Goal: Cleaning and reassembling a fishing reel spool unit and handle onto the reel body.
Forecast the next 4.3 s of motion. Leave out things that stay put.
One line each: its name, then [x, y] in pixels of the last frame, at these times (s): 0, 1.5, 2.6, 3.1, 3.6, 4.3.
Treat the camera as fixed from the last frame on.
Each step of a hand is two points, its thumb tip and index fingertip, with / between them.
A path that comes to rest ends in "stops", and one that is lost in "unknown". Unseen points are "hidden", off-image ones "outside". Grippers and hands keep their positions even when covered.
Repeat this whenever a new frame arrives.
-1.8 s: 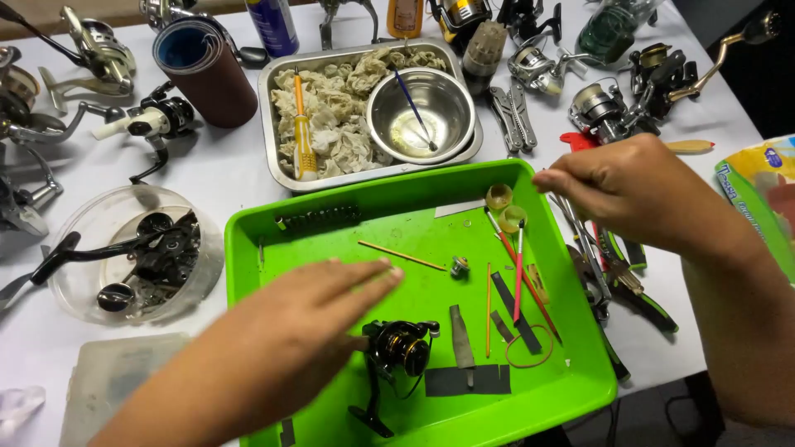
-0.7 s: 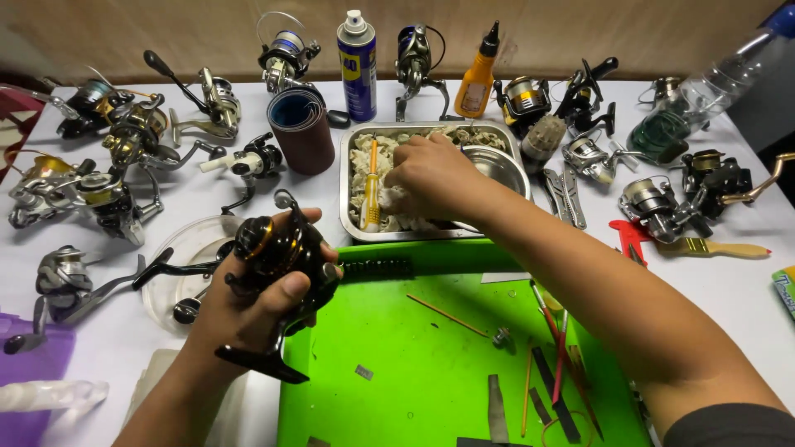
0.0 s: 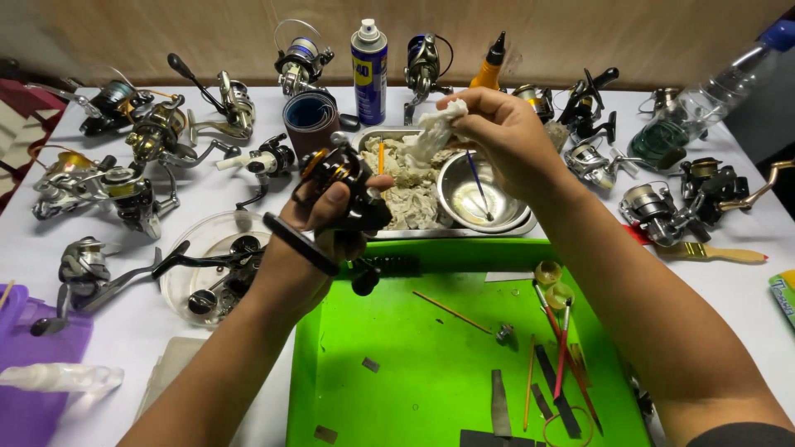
black and gold spinning reel: [342, 199] [428, 228] [433, 242] [428, 243] [433, 258] [442, 275]
crumpled white tissue: [436, 130] [468, 193] [475, 214] [487, 239] [486, 260] [490, 283]
left hand: [345, 186]/[357, 176] [441, 250]/[438, 193] [443, 261]/[448, 211] [442, 258]/[445, 217] [447, 273]/[458, 236] [448, 288]/[466, 268]
right hand: [453, 126]/[437, 109] [466, 210]/[473, 200] [469, 217]/[459, 211] [458, 235]/[453, 232] [459, 262]/[449, 239] [471, 277]/[453, 251]

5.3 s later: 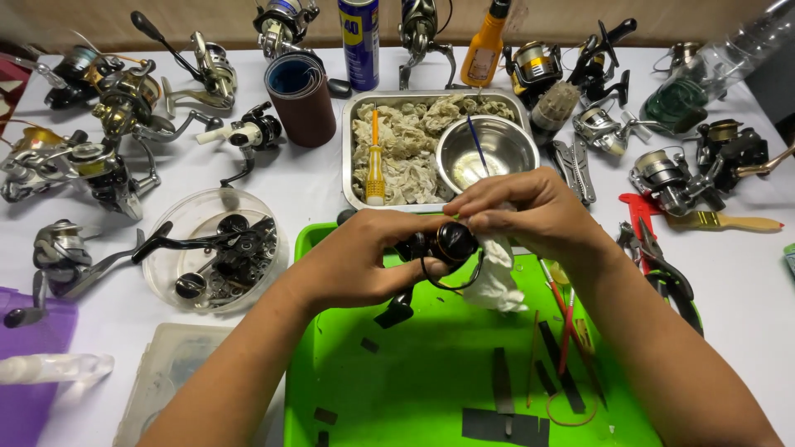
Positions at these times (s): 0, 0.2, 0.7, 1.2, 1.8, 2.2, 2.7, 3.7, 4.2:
black and gold spinning reel: [435, 248] [427, 234] [409, 238] [406, 237] [415, 210] [416, 188] [409, 181] [409, 176] [402, 175]
crumpled white tissue: [493, 273] [478, 223] hidden hidden [498, 188] [456, 181] [447, 203] [442, 189] [434, 206]
left hand: [444, 266]/[467, 224] [433, 250]/[447, 209] [425, 249]/[443, 206] [420, 248]/[438, 208] [417, 223]/[430, 179] [413, 192]/[417, 157] [413, 183]/[412, 149] [397, 176]/[405, 145] [382, 162]/[406, 157]
right hand: [468, 230]/[462, 215] [467, 204]/[465, 188] [439, 238]/[426, 224] [429, 235]/[426, 219] [524, 142]/[528, 123] [455, 196]/[458, 139] [444, 187]/[438, 175] [435, 186]/[433, 173] [452, 183]/[437, 176]

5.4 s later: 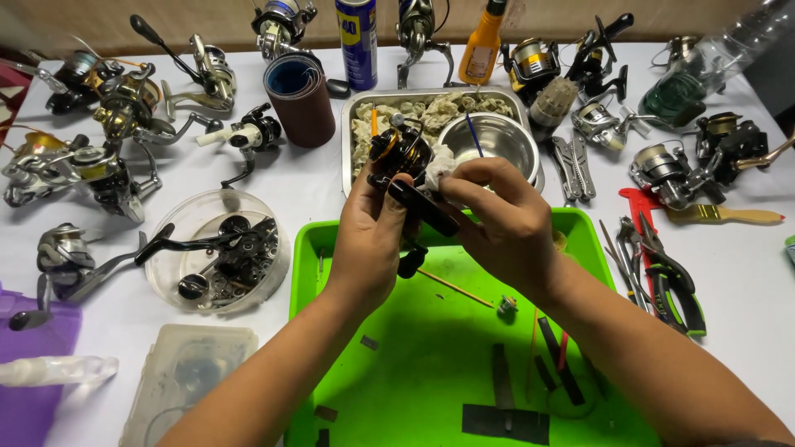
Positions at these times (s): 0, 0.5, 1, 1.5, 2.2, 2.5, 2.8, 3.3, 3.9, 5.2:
black and gold spinning reel: [402, 168] [421, 166] [376, 171] [397, 181] [394, 183] [414, 190] [416, 195] [417, 193] [418, 195] [405, 188]
crumpled white tissue: [437, 170] [448, 212] [432, 198] [453, 168] [462, 218] [463, 212] [455, 217] [439, 200] [423, 223] [470, 184]
left hand: [400, 179]/[406, 156] [419, 186]/[403, 158] [364, 157]/[371, 147] [410, 185]/[404, 163] [368, 176]/[397, 158] [417, 200]/[418, 167] [418, 201]/[415, 163] [399, 194]/[411, 165] [394, 205]/[408, 168] [407, 199]/[387, 162]
right hand: [436, 195]/[436, 186] [452, 171]/[453, 167] [445, 178]/[439, 181] [429, 186]/[421, 170] [430, 200]/[418, 196] [434, 194]/[427, 190] [437, 207]/[436, 199] [443, 207]/[435, 200] [424, 221]/[418, 223] [438, 183]/[430, 174]

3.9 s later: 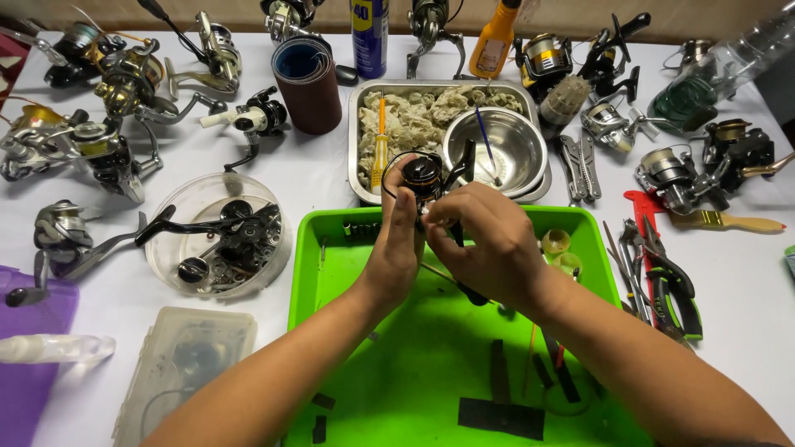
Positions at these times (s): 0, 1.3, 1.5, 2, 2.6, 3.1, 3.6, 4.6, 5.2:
black and gold spinning reel: [426, 189] [413, 182] [410, 178] [411, 175] [415, 175] [433, 186] [419, 180] [420, 188] [418, 187]
crumpled white tissue: [430, 217] [479, 180] [448, 189] [454, 211] [470, 183] [485, 171] [487, 176] [492, 217] [493, 208]
left hand: [402, 198]/[416, 161] [415, 193]/[395, 154] [417, 188]/[401, 149] [422, 181]/[405, 145] [427, 185]/[419, 163] [442, 202]/[427, 166] [400, 178]/[414, 163] [398, 168]/[428, 164] [389, 163]/[425, 159]
right hand: [431, 216]/[425, 217] [446, 178]/[439, 168] [458, 166]/[453, 156] [456, 182]/[451, 159] [473, 168]/[468, 111] [491, 135]/[463, 166] [507, 135]/[466, 129] [488, 153]/[464, 141] [503, 132]/[476, 125]

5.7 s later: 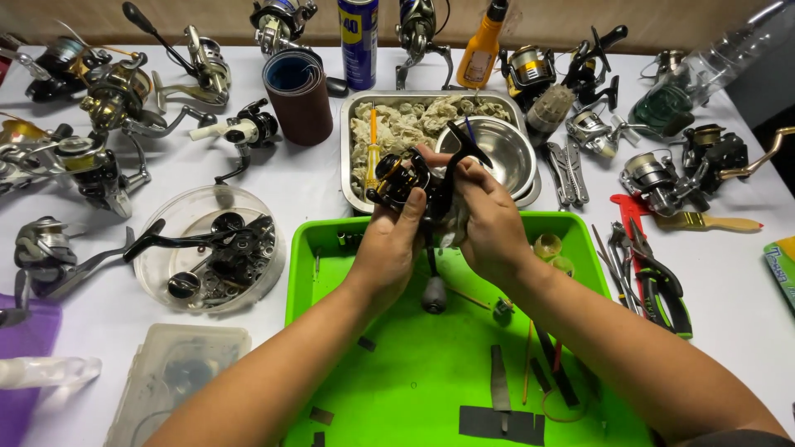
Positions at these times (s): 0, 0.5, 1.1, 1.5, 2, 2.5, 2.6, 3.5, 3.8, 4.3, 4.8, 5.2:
black and gold spinning reel: [416, 189] [397, 178] [446, 154] [425, 163] [409, 161] [426, 155] [431, 154] [428, 152] [436, 145] [418, 155] [423, 151] [426, 150]
crumpled white tissue: [457, 217] [428, 202] [450, 208] [432, 209] [428, 192] [426, 205] [413, 201] [383, 179] [384, 179] [387, 187] [399, 188] [401, 184]
left hand: [419, 185]/[423, 166] [406, 185]/[400, 164] [421, 205]/[410, 149] [424, 213]/[404, 159] [425, 191]/[417, 160] [409, 210]/[401, 149] [437, 212]/[406, 146] [371, 167]/[392, 156] [372, 174]/[384, 147] [393, 184]/[388, 146] [401, 176]/[408, 164] [398, 175]/[398, 144]
right hand: [456, 171]/[435, 156] [430, 191]/[428, 131] [504, 137]/[486, 148] [480, 164]/[467, 175] [460, 179]/[447, 176] [475, 172]/[458, 161] [473, 170]/[458, 157] [482, 170]/[466, 145] [489, 163]/[473, 143] [471, 173]/[452, 149] [475, 163]/[456, 141] [476, 163]/[457, 141]

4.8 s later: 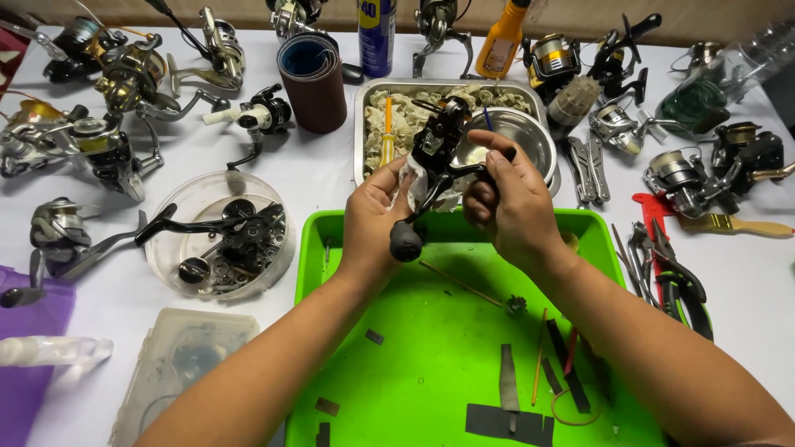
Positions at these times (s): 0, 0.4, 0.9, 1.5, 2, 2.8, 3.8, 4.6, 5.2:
black and gold spinning reel: [439, 143] [441, 142] [441, 138] [439, 151] [460, 155] [435, 139] [431, 136] [437, 138] [434, 148]
crumpled white tissue: [412, 180] [415, 176] [418, 170] [413, 186] [424, 193] [396, 171] [380, 159] [402, 180] [393, 181]
left hand: [415, 168]/[422, 156] [412, 167]/[413, 135] [420, 167]/[412, 141] [425, 174]/[422, 160] [435, 186]/[434, 158] [394, 158]/[403, 153] [377, 144]/[391, 149] [401, 163]/[380, 127] [398, 158]/[404, 129]
right hand: [492, 156]/[473, 134] [493, 157]/[474, 133] [491, 160]/[474, 134] [497, 161]/[479, 135] [505, 155]/[490, 147] [478, 170]/[465, 167] [460, 178]/[438, 183] [453, 187]/[436, 191] [451, 192]/[436, 195]

